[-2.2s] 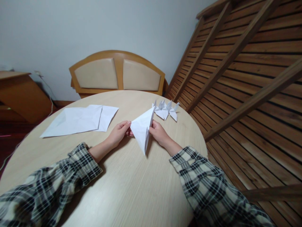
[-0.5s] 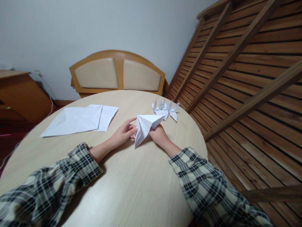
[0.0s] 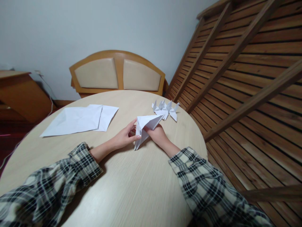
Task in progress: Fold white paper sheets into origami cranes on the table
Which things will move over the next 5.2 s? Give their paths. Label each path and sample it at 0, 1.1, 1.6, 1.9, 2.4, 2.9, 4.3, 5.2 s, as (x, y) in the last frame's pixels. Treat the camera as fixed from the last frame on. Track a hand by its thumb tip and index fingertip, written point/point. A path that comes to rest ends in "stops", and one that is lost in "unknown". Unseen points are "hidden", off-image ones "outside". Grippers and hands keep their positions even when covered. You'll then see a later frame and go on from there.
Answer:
partly folded white origami paper: (145, 125) (135, 128) (132, 128) (131, 128) (138, 125) (136, 135) (133, 139) (134, 136)
left hand: (141, 137)/(141, 119) (132, 127)/(135, 126) (132, 126)/(135, 122) (131, 124)/(134, 120) (129, 125)/(135, 120) (132, 121)/(134, 125) (131, 122)/(130, 125) (133, 124)/(133, 128)
right hand: (142, 126)/(142, 122) (146, 131)/(136, 116) (147, 131)/(134, 124) (146, 131)/(133, 127) (153, 127)/(144, 126) (150, 132)/(146, 137) (147, 134)/(136, 129) (146, 131)/(138, 127)

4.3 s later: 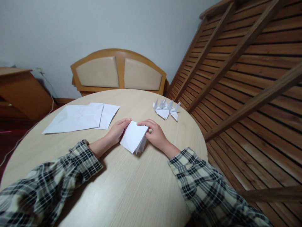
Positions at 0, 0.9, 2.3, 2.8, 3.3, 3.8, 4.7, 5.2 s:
partly folded white origami paper: (134, 137) (135, 134) (142, 123) (139, 122) (137, 119) stops
left hand: (132, 120)/(132, 123) (135, 122)/(134, 126) (134, 121)/(133, 128) (137, 127)/(134, 130) (137, 126)/(137, 123) (131, 118)/(131, 119) (131, 119)/(131, 119) (133, 120)/(133, 121)
right hand: (148, 132)/(137, 126) (147, 130)/(139, 125) (153, 123)/(150, 119) (152, 125)/(146, 120) (149, 127)/(143, 121) (141, 126)/(139, 120) (144, 123)/(140, 119) (145, 123)/(142, 120)

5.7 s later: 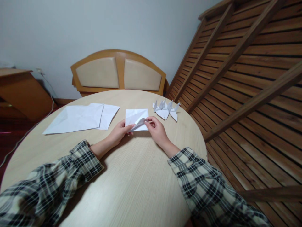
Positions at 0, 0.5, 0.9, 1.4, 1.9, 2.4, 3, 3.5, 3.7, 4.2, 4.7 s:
partly folded white origami paper: (137, 120) (138, 121) (138, 121) (138, 120) (138, 120) (139, 121) (145, 119) (139, 125) (138, 127) (137, 127) (142, 128)
left hand: (136, 125)/(135, 123) (137, 124)/(137, 129) (141, 133)/(138, 134) (140, 130)/(139, 137) (139, 128)/(138, 135) (141, 133)/(138, 138) (140, 130)/(138, 138) (126, 116)/(133, 120) unknown
right hand: (144, 122)/(144, 121) (146, 120)/(147, 119) (147, 121)/(147, 120) (147, 121)/(147, 118) (145, 121)/(147, 117) (147, 119)/(148, 124) (154, 116)/(153, 121) (148, 119)/(149, 126) (146, 121)/(149, 127) (146, 121)/(149, 128) (147, 120)/(150, 125)

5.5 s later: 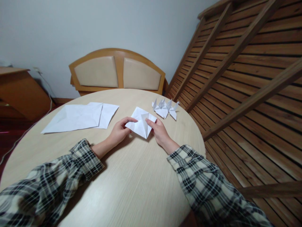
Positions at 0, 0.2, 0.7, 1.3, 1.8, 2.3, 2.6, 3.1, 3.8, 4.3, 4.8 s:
partly folded white origami paper: (142, 123) (141, 122) (142, 120) (135, 118) (133, 121) (133, 123) (134, 123) (135, 122) (136, 121) (133, 123) (133, 122)
left hand: (131, 130)/(137, 123) (130, 130)/(136, 123) (133, 130)/(138, 122) (127, 127)/(132, 119) (125, 126)/(129, 122) (123, 128)/(128, 124) (126, 126)/(128, 120) (126, 120)/(128, 109) (131, 123)/(130, 125) (130, 121)/(127, 125) (129, 120)/(127, 119)
right hand: (145, 119)/(146, 116) (143, 120)/(141, 120) (144, 117)/(142, 120) (137, 116)/(135, 118) (134, 122)/(132, 120) (132, 128)/(130, 120) (132, 128)/(130, 119) (133, 127)/(131, 118) (136, 123)/(134, 121) (134, 126)/(132, 121) (132, 125)/(130, 120)

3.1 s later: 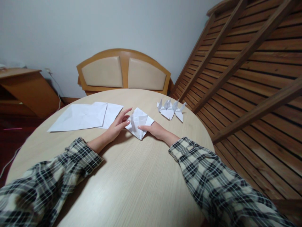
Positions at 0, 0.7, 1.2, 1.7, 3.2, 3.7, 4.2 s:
left hand: (131, 121)/(133, 110) (135, 125)/(135, 126) (134, 122)/(131, 126) (133, 121)/(131, 120) (132, 119)/(132, 120) (132, 118)/(132, 118) (133, 121)/(132, 127)
right hand: (138, 128)/(135, 119) (141, 124)/(138, 122) (138, 127)/(136, 122) (137, 126)/(134, 121) (133, 132)/(132, 130) (134, 127)/(135, 129) (134, 126)/(135, 130)

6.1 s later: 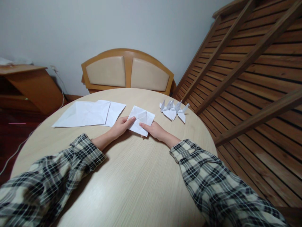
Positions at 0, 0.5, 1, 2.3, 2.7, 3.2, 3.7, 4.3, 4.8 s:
partly folded white origami paper: (141, 120) (140, 121) (138, 123) (138, 129) (139, 127) (143, 125) stops
left hand: (136, 118)/(135, 125) (134, 117)/(134, 122) (133, 116)/(132, 122) (134, 120)/(138, 120) (135, 118)/(133, 123) (139, 124)/(137, 120) (140, 126)/(138, 119) (139, 127)/(139, 119) (136, 126)/(139, 121)
right hand: (138, 124)/(137, 125) (138, 127)/(137, 125) (144, 116)/(143, 119) (146, 126)/(142, 122) (148, 124)/(148, 122) (151, 120)/(151, 119) stops

